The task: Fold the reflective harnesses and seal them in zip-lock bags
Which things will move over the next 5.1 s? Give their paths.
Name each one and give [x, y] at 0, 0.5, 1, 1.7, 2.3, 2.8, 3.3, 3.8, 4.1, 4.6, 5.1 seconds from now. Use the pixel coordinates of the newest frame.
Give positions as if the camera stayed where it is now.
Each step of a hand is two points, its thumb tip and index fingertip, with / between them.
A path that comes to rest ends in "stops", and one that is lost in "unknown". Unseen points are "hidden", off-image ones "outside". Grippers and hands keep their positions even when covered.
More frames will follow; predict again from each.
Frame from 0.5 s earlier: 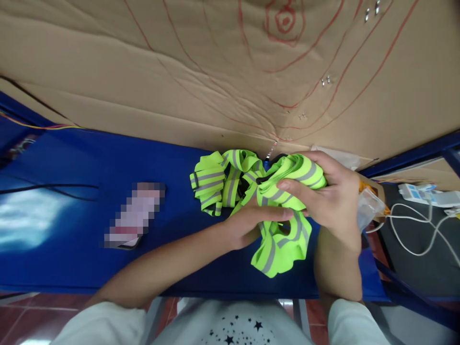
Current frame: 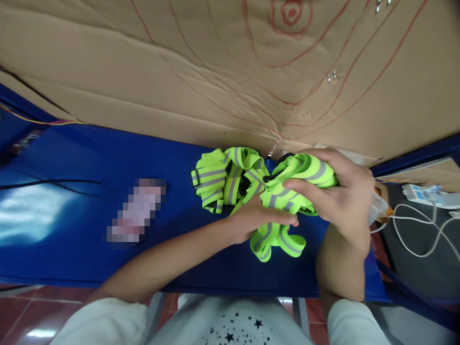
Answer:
neon yellow reflective harness: [289, 194] [274, 196] [276, 191] [249, 153] [254, 157] [261, 151] [258, 153] [270, 164] [273, 166] [273, 166] [271, 179]
clear zip-lock bag: hidden hidden hidden [328, 162] [320, 162] [288, 162] [284, 162] [291, 166] [305, 168] [265, 177] [269, 178]
left hand: [297, 226]/[295, 215] [296, 237]/[299, 212] [285, 218]/[290, 190] [251, 141]/[266, 147] [262, 161]/[253, 153] [258, 156]/[257, 143] [264, 157]/[258, 147] [278, 192]/[264, 146] [275, 190]/[277, 145] [282, 212]/[269, 125] [278, 207]/[284, 151]
right hand: [279, 184]/[293, 157] [270, 188]/[255, 161] [291, 187]/[290, 132] [263, 169]/[240, 154] [319, 153]/[333, 148] [280, 170]/[276, 154] [280, 149]/[277, 147] [286, 148]/[277, 145] [285, 178]/[289, 129] [288, 161]/[290, 143] [277, 182]/[279, 166]

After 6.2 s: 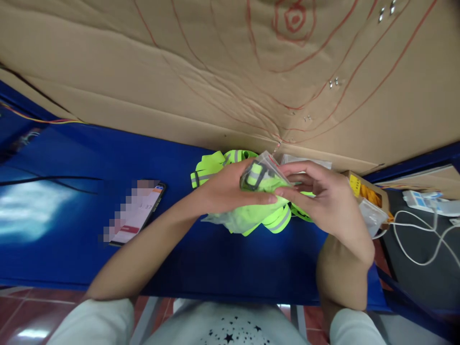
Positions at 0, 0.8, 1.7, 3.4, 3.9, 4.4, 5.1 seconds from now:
neon yellow reflective harness: [253, 196] [266, 198] [254, 204] [261, 176] [259, 188] [252, 184] [253, 188]
clear zip-lock bag: [253, 192] [272, 189] [263, 197] [267, 170] [264, 176] [262, 175] [259, 179]
left hand: [278, 201]/[276, 169] [284, 203]/[292, 175] [273, 182]/[272, 181] [244, 145]/[261, 145] [230, 135]/[251, 139] unknown
right hand: [278, 189]/[277, 173] [302, 191]/[302, 193] [294, 203]/[310, 197] [295, 179]/[299, 172] [309, 165]/[309, 163] [303, 168]/[303, 171] [292, 177]/[294, 177]

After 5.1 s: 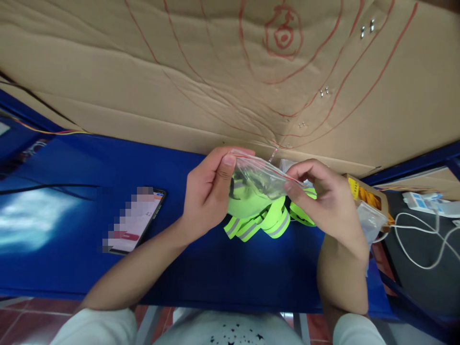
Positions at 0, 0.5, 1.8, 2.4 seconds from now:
neon yellow reflective harness: [249, 195] [250, 195] [260, 208] [256, 214]
clear zip-lock bag: [254, 186] [257, 186] [263, 200] [260, 209]
left hand: [233, 153]/[252, 155] [235, 156]/[254, 158] [256, 176]/[271, 175] [271, 184]/[270, 183]
right hand: [287, 182]/[289, 183] [292, 183]/[293, 185] [282, 188]/[280, 189] [273, 193]/[271, 192]

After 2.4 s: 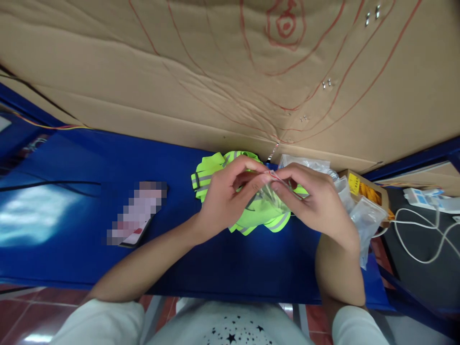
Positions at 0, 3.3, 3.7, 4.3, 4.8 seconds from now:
neon yellow reflective harness: [257, 206] [262, 244] [262, 243] [262, 244] [261, 248]
clear zip-lock bag: [261, 200] [265, 242] [265, 241] [264, 240] [262, 245]
right hand: [274, 185]/[272, 184] [274, 218]/[275, 222] [274, 218]/[274, 221] [273, 216]/[275, 223] [271, 219]/[271, 223]

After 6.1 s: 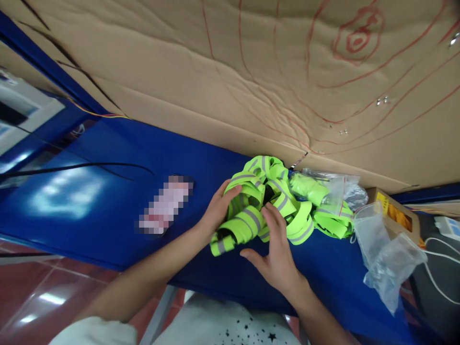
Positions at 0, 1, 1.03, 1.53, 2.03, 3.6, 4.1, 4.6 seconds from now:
neon yellow reflective harness: [239, 216] [235, 230] [235, 230] [231, 217] [228, 215] hidden hidden [266, 270]
left hand: [242, 184]/[243, 182] [246, 250]/[270, 236] [246, 253]/[268, 237] [254, 243]/[261, 224] [249, 266]/[252, 256] unknown
right hand: [244, 248]/[262, 210] [273, 303]/[264, 289] [272, 303]/[264, 293] [272, 279]/[261, 257] [263, 272]/[256, 242] unknown

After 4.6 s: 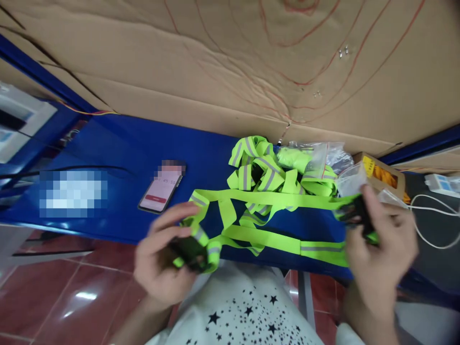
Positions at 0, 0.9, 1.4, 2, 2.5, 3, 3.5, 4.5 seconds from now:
neon yellow reflective harness: [252, 225] [261, 212] [272, 222] [304, 162] [282, 170] [276, 184] [282, 181] [292, 174]
right hand: [355, 218]/[372, 187] [280, 217]/[278, 190] [296, 259]/[285, 211] [332, 138]/[320, 132] [300, 141]/[286, 140] [295, 162]/[290, 141] [302, 142]/[309, 145] [311, 139]/[312, 160]

